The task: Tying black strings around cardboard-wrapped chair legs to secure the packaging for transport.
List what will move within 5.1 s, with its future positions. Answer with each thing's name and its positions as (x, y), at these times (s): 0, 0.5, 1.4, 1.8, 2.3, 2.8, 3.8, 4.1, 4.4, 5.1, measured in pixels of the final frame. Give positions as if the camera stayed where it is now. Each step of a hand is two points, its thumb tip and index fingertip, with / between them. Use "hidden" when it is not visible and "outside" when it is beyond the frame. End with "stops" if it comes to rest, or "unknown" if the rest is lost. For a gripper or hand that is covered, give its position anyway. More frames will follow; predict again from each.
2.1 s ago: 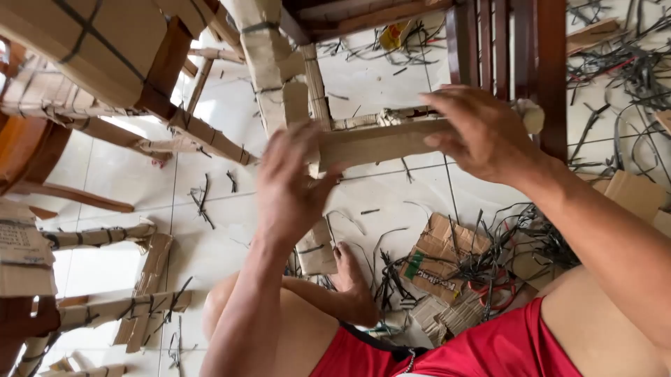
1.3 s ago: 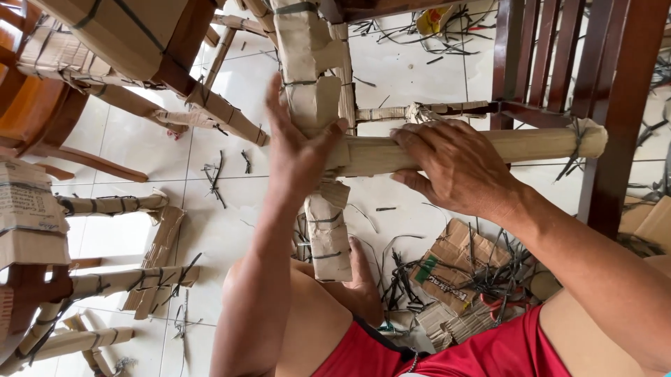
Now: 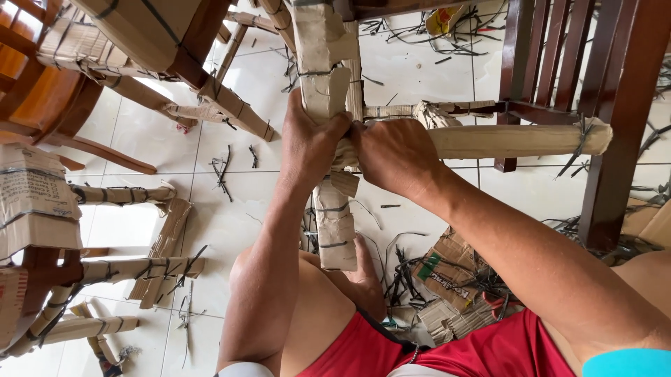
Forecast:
black tying string: hidden hidden hidden hidden hidden hidden (464, 236) (492, 230) (483, 251) (441, 195)
left hand: (352, 116)/(319, 87) (357, 146)/(316, 91) (357, 147)/(332, 109) (360, 136)/(320, 103) (370, 131)/(342, 112) (378, 154)/(326, 114) (341, 133)/(294, 108) (458, 221)/(458, 199) (484, 262)/(490, 244) (428, 203)/(442, 220)
right hand: (368, 143)/(369, 141) (372, 142)/(384, 156) (377, 141)/(367, 163) (362, 147)/(371, 159) (367, 138)/(369, 147) (390, 179)/(390, 146) (459, 259)/(464, 264) (484, 243)/(488, 245) (494, 237)/(491, 232) (451, 198)/(442, 206)

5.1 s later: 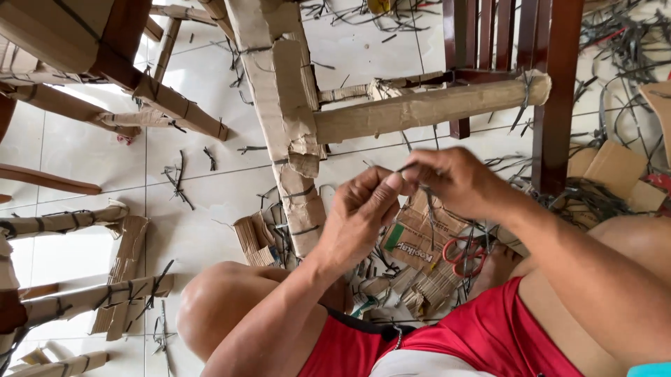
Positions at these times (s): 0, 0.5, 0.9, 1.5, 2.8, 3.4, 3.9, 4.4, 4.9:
black tying string: (405, 170) (346, 168) (338, 170) (281, 180) (420, 140) (434, 129) (411, 156) (452, 116) (402, 178)
left hand: (393, 177)/(408, 193) (284, 151)/(305, 161) (272, 152)/(286, 149) (203, 142)/(217, 125) (385, 162)/(390, 184) (365, 156)/(367, 179) (396, 155)/(396, 184) (366, 142)/(365, 166) (387, 175)/(383, 185)
right hand: (415, 172)/(407, 183) (405, 206)/(407, 212) (412, 214)/(411, 226) (481, 138)/(463, 152) (556, 95)/(561, 147) (510, 98)/(522, 134) (428, 154)/(429, 166) (535, 80)/(539, 116) (411, 189)/(400, 156)

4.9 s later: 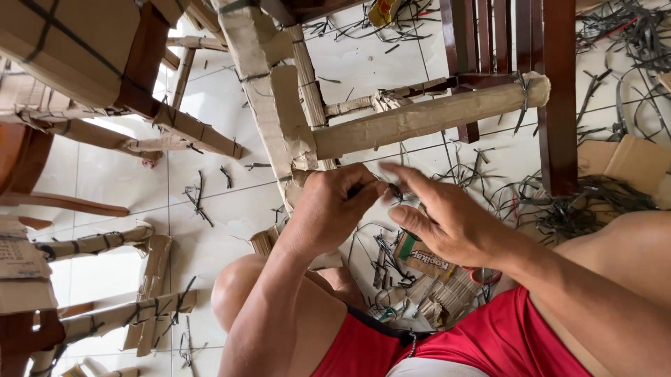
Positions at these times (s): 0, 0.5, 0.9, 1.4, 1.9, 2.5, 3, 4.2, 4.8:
black tying string: (390, 191) (364, 183) (359, 179) (349, 173) (349, 168) (335, 147) (344, 166) (348, 152) (346, 173)
left hand: (376, 189)/(372, 199) (329, 116)/(339, 115) (320, 108)/(319, 98) (350, 116)/(326, 94) (346, 97)/(336, 104) (333, 144)/(335, 159) (360, 202)/(367, 200) (326, 204)/(326, 201) (347, 196)/(357, 197)
right hand: (398, 203)/(387, 168) (380, 188)/(375, 199) (356, 136)/(350, 142) (348, 127)/(340, 124) (345, 130)/(341, 136) (343, 150)/(351, 156) (359, 223)/(349, 234) (371, 173)/(357, 173) (364, 199)/(344, 181)

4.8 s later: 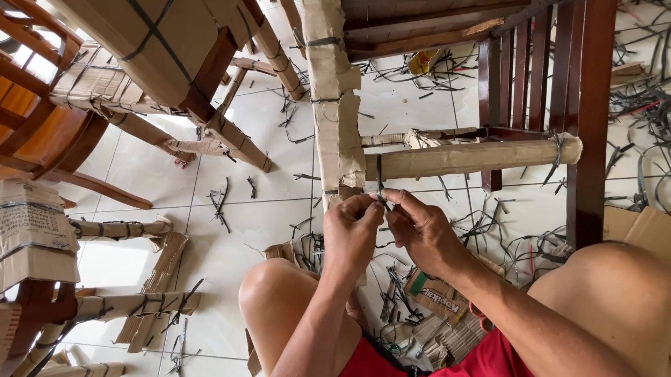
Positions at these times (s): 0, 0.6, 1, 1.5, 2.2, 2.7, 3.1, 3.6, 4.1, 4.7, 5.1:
black tying string: (380, 188) (378, 187) (378, 185) (381, 186) (362, 181) (368, 168) (381, 179) (375, 177) (380, 175) (375, 180) (386, 189)
left hand: (377, 209)/(386, 212) (374, 205)/(380, 201) (370, 199)/(376, 189) (378, 204)/(368, 183) (344, 189)/(342, 183) (357, 140)/(364, 151) (374, 113)/(381, 136) (364, 185)/(348, 196) (376, 199)/(376, 206) (365, 191)/(365, 206) (373, 158)/(385, 184)
right hand: (393, 215)/(377, 195) (409, 211)/(389, 196) (401, 211)/(384, 194) (391, 200)/(388, 190) (373, 193)/(369, 198) (385, 202)/(376, 211) (376, 197)/(376, 208) (396, 201)/(389, 215) (393, 132)/(392, 144) (409, 202)/(400, 212) (390, 200)/(389, 214)

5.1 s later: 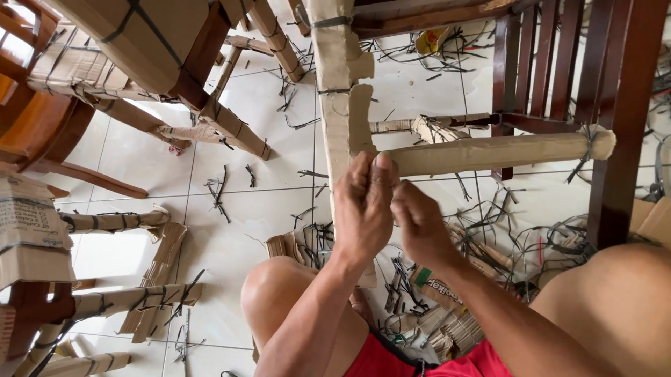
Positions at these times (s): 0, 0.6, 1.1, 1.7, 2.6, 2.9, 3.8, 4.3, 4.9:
black tying string: (394, 188) (393, 180) (390, 180) (386, 182) (393, 187) (393, 187) (391, 185) (377, 176) (386, 175)
left hand: (382, 157)/(395, 184) (397, 207)/(408, 204) (405, 203)/(411, 188) (387, 191)/(395, 211) (391, 198)/(387, 216) (393, 199)/(390, 217) (397, 212)/(408, 215) (384, 204)/(395, 213) (399, 214)/(407, 228)
right hand: (398, 199)/(396, 213) (432, 203)/(429, 216) (421, 200)/(419, 214) (412, 186)/(395, 177) (420, 206)/(412, 203) (408, 208)/(399, 168) (402, 134)/(394, 150) (389, 111)/(385, 133) (430, 193)/(427, 211)

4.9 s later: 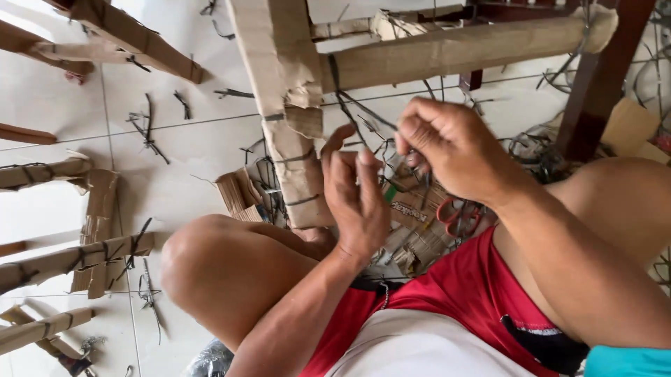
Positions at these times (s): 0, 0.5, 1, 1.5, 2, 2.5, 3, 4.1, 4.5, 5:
black tying string: (344, 98) (345, 82) (338, 91) (337, 91) (342, 90) (336, 82) (345, 86) (392, 125) (389, 125) (393, 144)
red-handled scissors: (458, 215) (458, 213) (458, 212) (470, 211) (466, 225) (519, 146) (448, 116) (457, 203) (420, 219) (429, 232)
left hand: (364, 149)/(374, 166) (342, 101)/(374, 108) (337, 103)/(361, 105) (339, 105)/(362, 108) (346, 112)/(365, 108) (342, 111)/(363, 110) (352, 110)/(362, 101) (387, 129)/(400, 130) (385, 124)/(401, 126) (386, 114)/(398, 115)
right hand: (402, 119)/(397, 142) (386, 151)/(379, 165) (460, 210)/(485, 208) (470, 207)/(505, 213) (484, 255)/(458, 223) (515, 204)/(495, 133) (450, 173)/(441, 92) (450, 212)/(450, 198) (427, 231)/(429, 216) (423, 183)/(411, 169)

